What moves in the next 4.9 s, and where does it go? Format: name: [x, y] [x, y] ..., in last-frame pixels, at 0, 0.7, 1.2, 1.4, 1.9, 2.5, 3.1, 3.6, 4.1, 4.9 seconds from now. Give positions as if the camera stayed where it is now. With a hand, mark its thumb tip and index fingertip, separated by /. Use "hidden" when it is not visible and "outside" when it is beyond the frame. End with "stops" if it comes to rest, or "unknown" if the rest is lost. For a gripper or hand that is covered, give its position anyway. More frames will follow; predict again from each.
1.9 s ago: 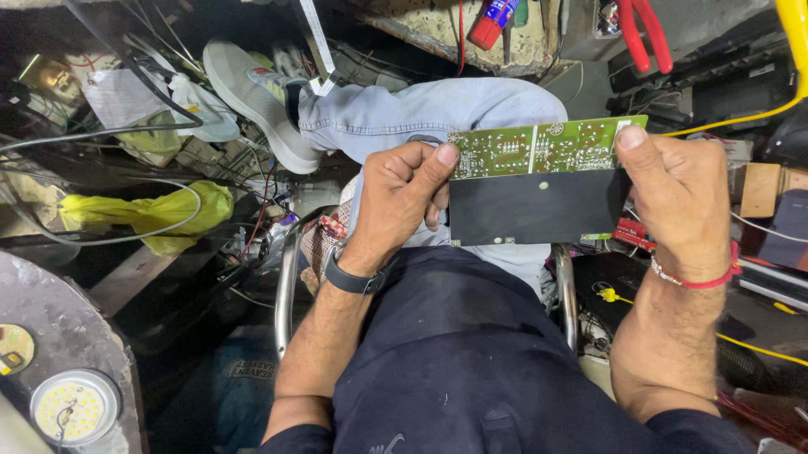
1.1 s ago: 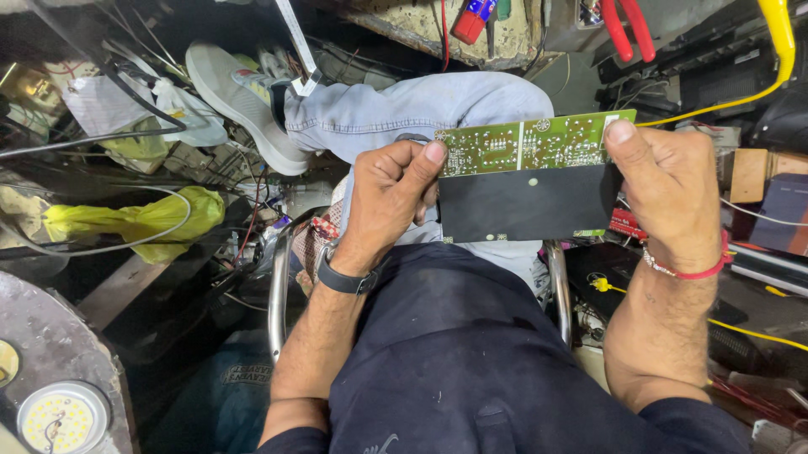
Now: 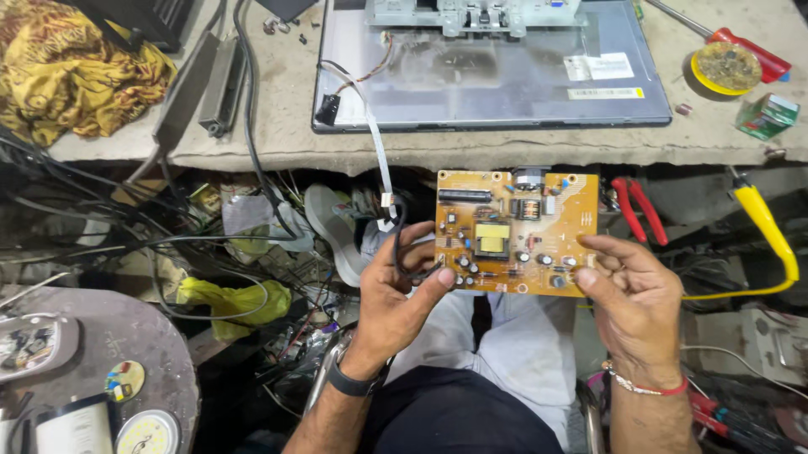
orange and green power board with black insulating sheet: [516, 233] [577, 132] [573, 177] [571, 235] [564, 301] [553, 329] [569, 319] [553, 328] stops
perforated silver metal monitor chassis: [477, 10] [477, 10] [477, 10] [477, 10] [477, 10] [477, 10] [477, 10] [477, 10] outside outside
left hand: [451, 270]/[436, 224] [381, 145]/[374, 121] [393, 67]/[384, 50] outside outside outside unknown
right hand: [590, 275]/[596, 238] [656, 167]/[658, 150] [668, 185]/[656, 170] [663, 222]/[648, 209] [607, 275]/[591, 270] [598, 285]/[583, 279] [612, 293]/[599, 288] [605, 298]/[590, 294] [602, 291]/[587, 287] [604, 288]/[589, 282]

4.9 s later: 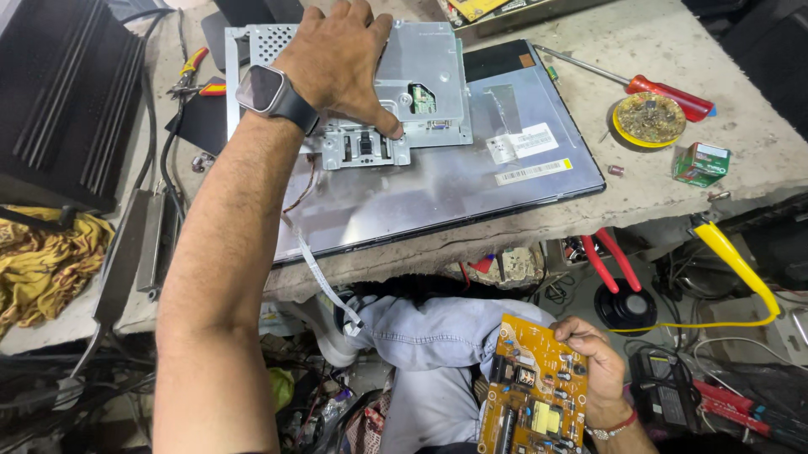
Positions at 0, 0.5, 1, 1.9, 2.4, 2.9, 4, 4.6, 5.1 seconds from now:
orange and green power board with black insulating sheet: [535, 393] [541, 394] [544, 394] [546, 381] [553, 393] [588, 348] [319, 125] [348, 122] [322, 102]
perforated silver metal monitor chassis: [360, 86] [360, 106] [351, 119] hidden hidden [325, 102] [322, 91] [321, 86] [316, 78]
left hand: [390, 139]/[379, 27] [392, 129]/[377, 76] [379, 139]/[348, 62] unknown
right hand: [579, 342]/[564, 338] [586, 338]/[569, 337] [588, 339]/[570, 336] [593, 330]/[577, 328] [603, 342]/[587, 335] [660, 300]/[640, 293] [330, 223]/[328, 169] [365, 215]/[370, 78] [326, 186]/[342, 61]

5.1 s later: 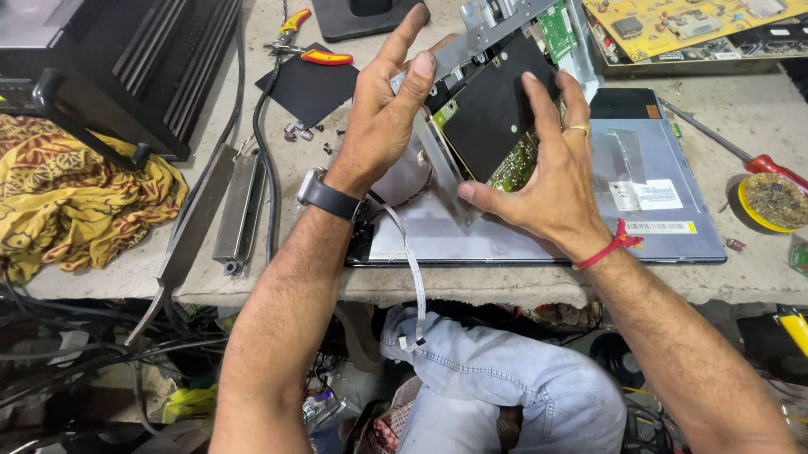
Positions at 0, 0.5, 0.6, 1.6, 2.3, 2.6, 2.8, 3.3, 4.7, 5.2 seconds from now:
orange and green power board with black insulating sheet: [495, 113] [490, 120] [490, 118] [475, 119] [472, 120] [503, 129] [553, 121] [503, 246] [427, 143] [417, 135]
perforated silver metal monitor chassis: [499, 88] [492, 94] [486, 91] [465, 89] [480, 100] [516, 105] [563, 97] [574, 171] [529, 139] [506, 141]
left hand: [430, 65]/[423, 9] [421, 69]/[419, 11] [419, 69]/[416, 11] [422, 79]/[415, 17] [437, 111]/[416, 35] [472, 115]/[465, 23] [528, 82]/outside [623, 295]/[691, 268] [453, 128]/[453, 96] [440, 129]/[444, 90]
right hand: [463, 197]/[534, 80] [459, 185]/[524, 83] [458, 185]/[521, 87] [441, 196]/[489, 88] [492, 138]/[512, 88] [525, 159]/[547, 119] [636, 106]/[611, 90] [683, 165]/[605, 159] [531, 211]/[509, 197] [626, 188]/[633, 174]

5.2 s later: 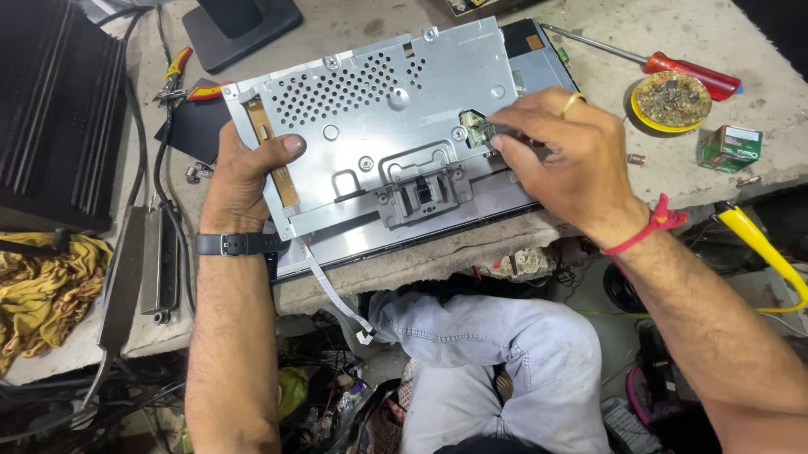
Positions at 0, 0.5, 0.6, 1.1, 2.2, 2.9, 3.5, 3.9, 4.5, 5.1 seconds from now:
orange and green power board with black insulating sheet: [280, 158] [282, 152] [281, 149] [271, 52] [265, 86] [266, 116] [279, 115] [268, 94] [272, 89] [287, 74]
perforated silver metal monitor chassis: [376, 129] [380, 133] [381, 128] [394, 96] [379, 107] [372, 122] [403, 126] [402, 114] [397, 109] [405, 95]
left hand: [292, 147]/[297, 101] [288, 134]/[295, 97] [286, 120]/[294, 93] [236, 180]/[322, 88] [387, 130]/[405, 105] [369, 152]/[393, 113] [438, 141]/[433, 127] [453, 139]/[442, 128] [459, 137]/[444, 126] [447, 124]/[434, 105]
right hand: [497, 139]/[497, 124] [458, 215]/[499, 106] [445, 231]/[471, 131] [416, 181]/[450, 118] [479, 122]/[474, 109] [467, 119]/[468, 97] [486, 113]/[487, 101] [498, 89]/[505, 83] [506, 97]/[488, 69] [495, 106]/[488, 90]

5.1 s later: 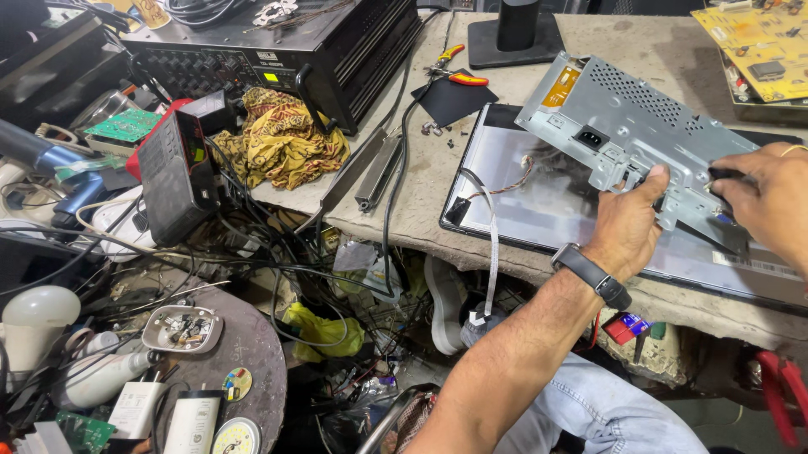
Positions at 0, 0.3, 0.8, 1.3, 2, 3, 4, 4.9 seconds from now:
orange and green power board with black insulating sheet: [561, 86] [568, 82] [564, 88] [560, 90] [557, 94] [556, 97] [553, 101] [540, 91]
perforated silver metal monitor chassis: [641, 139] [643, 139] [639, 138] [638, 133] [633, 136] [632, 134] [626, 140] [618, 137]
left hand: [665, 175]/[660, 157] [675, 178]/[665, 159] [662, 174]/[655, 153] [662, 171]/[659, 153] [667, 171]/[671, 160] [675, 169]/[682, 161] [670, 173]/[673, 162] [660, 183]/[646, 156]
right hand: [715, 186]/[717, 170] [735, 181]/[732, 173] [745, 174]/[735, 162] [754, 174]/[726, 173] [734, 171]/[736, 164] [724, 168]/[744, 168] [725, 170]/[733, 161] [673, 235]/[719, 182]

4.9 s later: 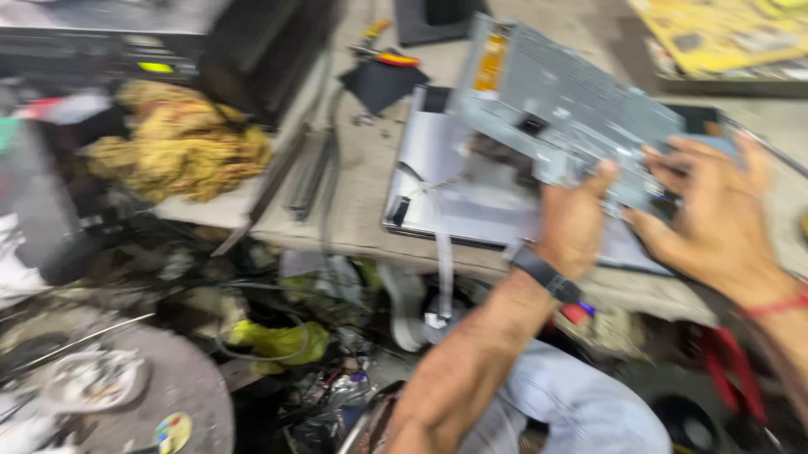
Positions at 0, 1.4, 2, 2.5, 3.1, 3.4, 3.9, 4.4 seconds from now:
orange and green power board with black insulating sheet: [490, 63] [505, 14] [521, 83] [554, 78] [510, 82] [505, 86] [512, 88] [503, 91]
perforated silver metal monitor chassis: [574, 113] [593, 83] [572, 65] [620, 60] [559, 61] [544, 66] [560, 64] [547, 68]
left hand: [619, 163]/[604, 133] [648, 116]/[664, 111] [672, 94]/[611, 95] [540, 126]/[518, 85] [473, 63]/[470, 29] [472, 60]/[465, 24] [473, 70]/[463, 24] [470, 71]/[457, 25]
right hand: [633, 218]/[678, 160] [653, 232]/[668, 127] [653, 78]/[673, 40] [655, 46]/[689, 8] [583, 39]/outside [592, 51]/outside [561, 92]/[586, 98] [566, 95]/[586, 96]

